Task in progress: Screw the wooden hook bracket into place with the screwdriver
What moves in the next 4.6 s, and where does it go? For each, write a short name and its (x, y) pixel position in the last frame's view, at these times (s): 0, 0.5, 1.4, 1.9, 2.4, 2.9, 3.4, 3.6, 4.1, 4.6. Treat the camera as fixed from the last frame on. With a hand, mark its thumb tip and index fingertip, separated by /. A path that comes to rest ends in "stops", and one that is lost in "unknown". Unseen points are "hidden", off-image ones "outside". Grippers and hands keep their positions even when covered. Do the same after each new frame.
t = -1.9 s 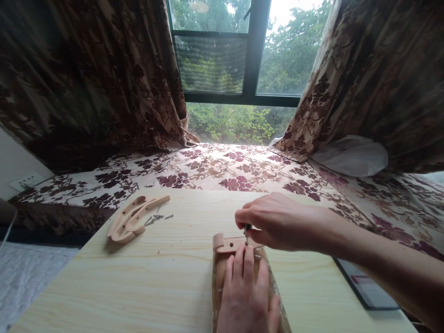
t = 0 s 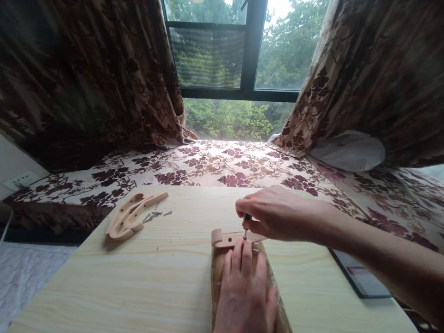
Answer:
small screwdriver with black and red handle: (247, 218) (245, 223) (246, 229) (245, 224) (246, 226) (246, 227) (247, 222) stops

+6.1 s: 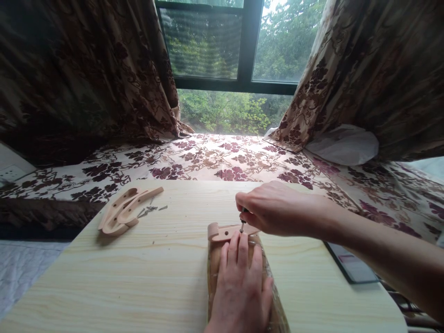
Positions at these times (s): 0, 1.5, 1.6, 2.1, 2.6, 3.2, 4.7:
small screwdriver with black and red handle: (244, 215) (241, 216) (241, 218) (242, 219) (240, 220) (228, 219) (228, 214)
left hand: (268, 276)/(260, 245) (268, 276)/(260, 246) (268, 276)/(260, 246) (267, 278)/(259, 246) (262, 276)/(254, 245) (248, 269)/(242, 245) (252, 269)/(245, 241)
right hand: (247, 214)/(252, 215) (241, 210)/(248, 215) (241, 210)/(247, 213) (241, 212)/(249, 217) (240, 213)/(244, 219) (229, 213)/(231, 216) (228, 214)/(232, 216)

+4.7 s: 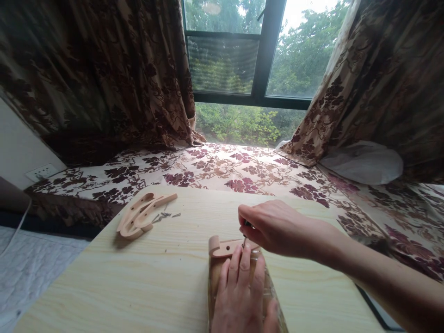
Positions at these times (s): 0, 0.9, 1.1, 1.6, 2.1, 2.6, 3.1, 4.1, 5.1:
right hand: (247, 227)/(250, 230) (249, 225)/(252, 225) (251, 227)/(253, 230) (250, 229)/(256, 232) (248, 227)/(253, 228) (256, 228)/(255, 229) (253, 227)/(257, 230) (256, 228)/(259, 231) (248, 226)/(257, 231)

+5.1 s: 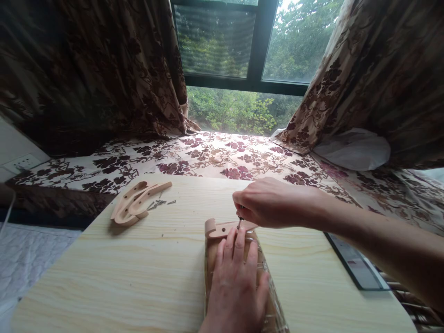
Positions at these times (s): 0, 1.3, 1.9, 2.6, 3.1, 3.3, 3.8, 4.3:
left hand: (264, 272)/(257, 243) (246, 274)/(245, 242) (248, 272)/(246, 241) stops

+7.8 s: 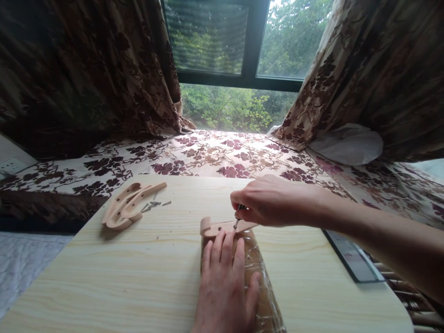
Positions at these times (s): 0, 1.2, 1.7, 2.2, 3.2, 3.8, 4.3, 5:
small screwdriver with black and red handle: (240, 211) (256, 194) (248, 205) (243, 208) (240, 213) stops
right hand: (244, 210)/(246, 213) (244, 198)/(252, 201) (242, 207)/(250, 211) (240, 212)/(251, 214) (248, 212)/(238, 219) (247, 211)/(239, 220) (245, 210)/(238, 218) (237, 210)/(236, 211)

